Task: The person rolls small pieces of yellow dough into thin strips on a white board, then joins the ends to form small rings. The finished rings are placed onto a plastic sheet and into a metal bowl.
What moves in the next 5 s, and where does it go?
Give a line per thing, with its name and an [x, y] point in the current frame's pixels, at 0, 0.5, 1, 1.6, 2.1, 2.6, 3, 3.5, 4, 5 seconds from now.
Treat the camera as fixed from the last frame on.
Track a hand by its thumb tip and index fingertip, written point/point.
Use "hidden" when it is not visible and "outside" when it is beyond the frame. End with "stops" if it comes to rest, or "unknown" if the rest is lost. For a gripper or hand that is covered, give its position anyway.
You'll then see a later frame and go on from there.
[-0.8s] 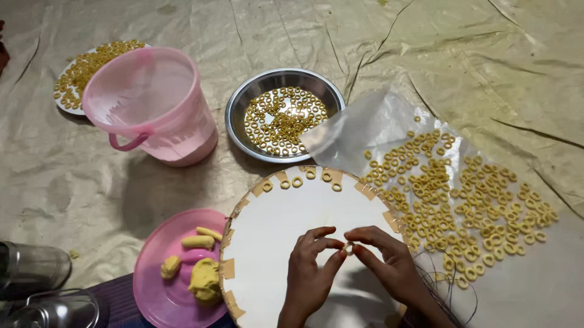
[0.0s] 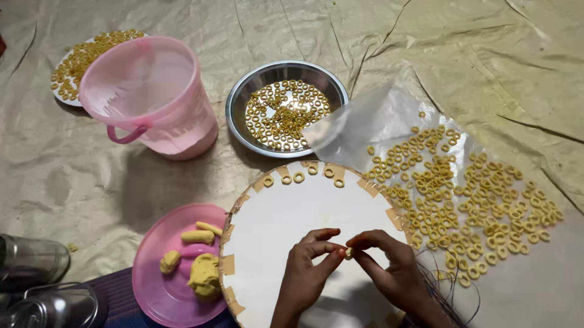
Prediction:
small yellow dough ring: [349, 252] [349, 248] [347, 245] [350, 247] [380, 224] [553, 245] [543, 228] [542, 226] hidden hidden
small yellow dough ring: [339, 183] [339, 183] [339, 183] [339, 183] [339, 183] [339, 183] [339, 183] [339, 183] [339, 183] [448, 205]
left hand: [344, 253]/[347, 251] [346, 255]/[347, 252] [345, 250]/[346, 248] [346, 246]/[349, 241] [352, 242]/[348, 228] [333, 238]/[328, 227] [308, 245]/[307, 233] [313, 245]/[310, 233] [305, 223]/[308, 217] [310, 224]/[312, 218]
right hand: [357, 256]/[354, 244] [360, 251]/[354, 237] [358, 252]/[353, 236] [359, 252]/[348, 236] [392, 226]/[388, 213] [563, 244]/[563, 240] [561, 223]/[563, 220] [573, 223]/[576, 213] [420, 190]/[421, 183] [449, 206]/[450, 202]

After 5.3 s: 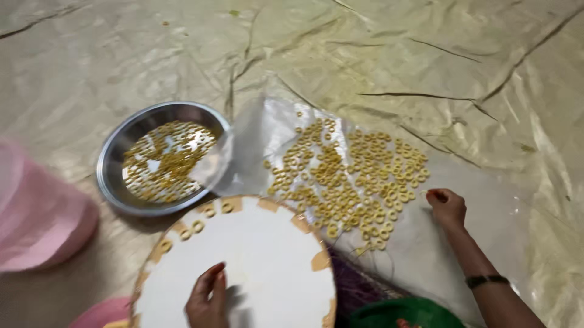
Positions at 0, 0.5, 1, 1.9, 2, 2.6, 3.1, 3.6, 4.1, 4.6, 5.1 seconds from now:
small yellow dough ring: [426, 194] [430, 169] [427, 174] hidden hidden hidden hidden hidden hidden hidden hidden
small yellow dough ring: [227, 208] [227, 208] [227, 208] [220, 215] [219, 216] [309, 208] [432, 223] [407, 235] [405, 239] stops
right hand: [427, 194]/[429, 192] [434, 166]/[436, 165] [435, 167]/[438, 163] [227, 213]/[222, 206] [223, 216]/[221, 209] [314, 210]/[314, 201] [435, 221]/[437, 218] [408, 233]/[410, 227] [409, 232]/[412, 225] [283, 222]/[282, 215] [215, 219]/[217, 215]

